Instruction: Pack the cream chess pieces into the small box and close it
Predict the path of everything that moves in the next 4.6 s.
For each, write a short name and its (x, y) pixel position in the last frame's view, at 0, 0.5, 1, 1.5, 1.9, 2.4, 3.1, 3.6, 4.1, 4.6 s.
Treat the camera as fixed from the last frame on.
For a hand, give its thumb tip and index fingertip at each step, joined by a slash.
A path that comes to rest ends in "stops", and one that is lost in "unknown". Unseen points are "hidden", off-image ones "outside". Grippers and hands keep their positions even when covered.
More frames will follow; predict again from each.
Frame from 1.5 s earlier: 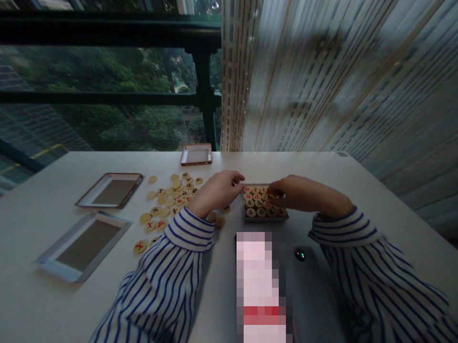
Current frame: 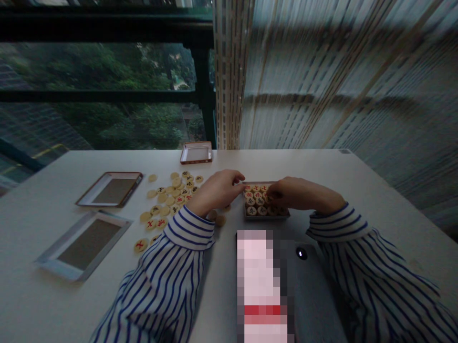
left hand: (246, 185)/(244, 180) (247, 184)/(245, 180) (248, 184)/(245, 181) (248, 185)/(245, 181) (248, 185)/(244, 182) (248, 185)/(244, 181) (230, 164)/(230, 159) (214, 152)/(215, 145) (205, 141)/(207, 135) (180, 142)/(185, 139)
right hand: (276, 200)/(276, 203) (276, 198)/(276, 204) (277, 199)/(276, 205) (278, 200)/(276, 206) (278, 199)/(275, 206) (277, 200)/(274, 205) (277, 164)/(272, 162) (275, 164)/(269, 162) (273, 165)/(265, 156) (270, 168)/(260, 159)

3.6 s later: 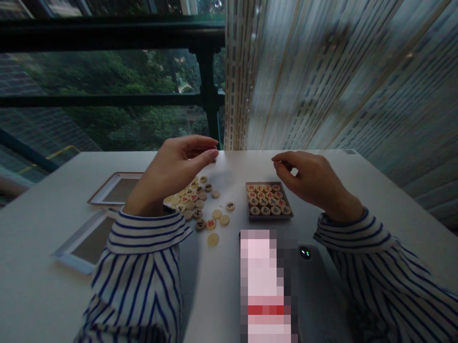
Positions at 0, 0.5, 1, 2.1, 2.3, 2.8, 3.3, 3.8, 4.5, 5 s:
cream chess piece with black character: hidden hidden hidden hidden hidden hidden hidden (203, 177) (201, 162) (201, 155)
left hand: (219, 153)/(220, 146) (211, 142)/(213, 137) (188, 144)/(192, 141) (177, 147)/(181, 143) (186, 153)/(191, 151) (191, 164)/(196, 158) (204, 176)/(206, 170) (205, 179)/(207, 175) (202, 166)/(203, 154) (203, 158)/(201, 141)
right hand: (278, 165)/(272, 162) (276, 166)/(268, 156) (273, 169)/(264, 160) (245, 172)/(241, 169) (236, 168)/(233, 167) (221, 166)/(218, 167) (218, 172)/(215, 174) (220, 173)/(216, 176) (224, 171)/(220, 172) (228, 168)/(224, 168)

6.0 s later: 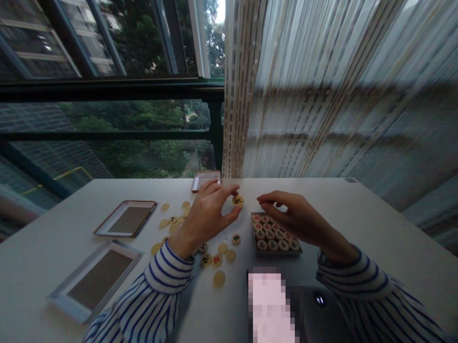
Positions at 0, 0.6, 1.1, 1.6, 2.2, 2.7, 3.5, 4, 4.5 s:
cream chess piece with black character: (238, 201) (256, 202) (260, 203) (262, 195) (261, 195) (259, 195) (262, 197) stops
left hand: (238, 205)/(240, 188) (256, 206)/(260, 186) (259, 211)/(262, 190) (264, 205)/(258, 192) (261, 201)/(256, 192) (259, 199)/(256, 191) (261, 201)/(260, 192) stops
right hand: (265, 205)/(257, 203) (265, 200)/(264, 199) (265, 202)/(264, 199) (268, 196)/(268, 191) (266, 197)/(263, 189) (266, 198)/(262, 191) (268, 197)/(266, 191) (266, 202)/(261, 192) (267, 207)/(262, 196)

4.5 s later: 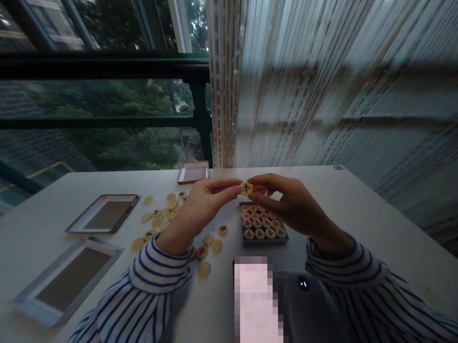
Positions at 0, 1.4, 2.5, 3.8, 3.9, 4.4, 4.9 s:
cream chess piece with black character: (246, 189) (256, 199) (274, 207) (277, 213) stops
left hand: (243, 188)/(245, 182) (256, 199)/(256, 194) (258, 205)/(256, 202) (253, 207)/(253, 205) stops
right hand: (251, 196)/(247, 184) (261, 208)/(256, 198) (275, 213)/(272, 209) (279, 222)/(277, 221) stops

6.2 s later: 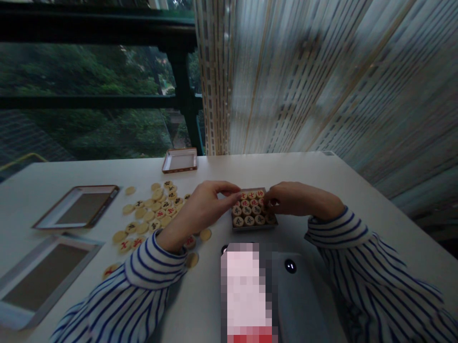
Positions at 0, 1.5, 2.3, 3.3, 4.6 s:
left hand: (242, 194)/(241, 192) (196, 163)/(198, 162) (168, 166)/(170, 167) (172, 185)/(169, 185) (179, 178)/(176, 171)
right hand: (273, 208)/(270, 210) (258, 183)/(255, 185) (239, 183)/(238, 185) (197, 180)/(195, 181) (207, 178)/(204, 177)

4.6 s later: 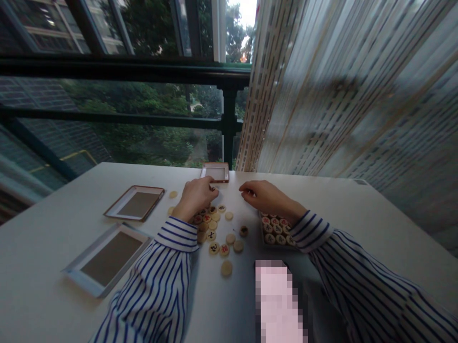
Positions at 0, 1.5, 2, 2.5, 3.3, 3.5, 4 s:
cream chess piece with black character: (213, 191) (257, 200) (269, 207) (272, 208) (276, 202) stops
left hand: (218, 190)/(214, 182) (258, 203)/(261, 186) (269, 213)/(275, 193) (273, 214)/(277, 195) (275, 207)/(273, 198) (275, 205)/(271, 196) (275, 203)/(270, 194)
right hand: (244, 193)/(239, 192) (280, 204)/(273, 202) (277, 206)/(274, 207) (277, 207)/(275, 206) (280, 202)/(279, 201) stops

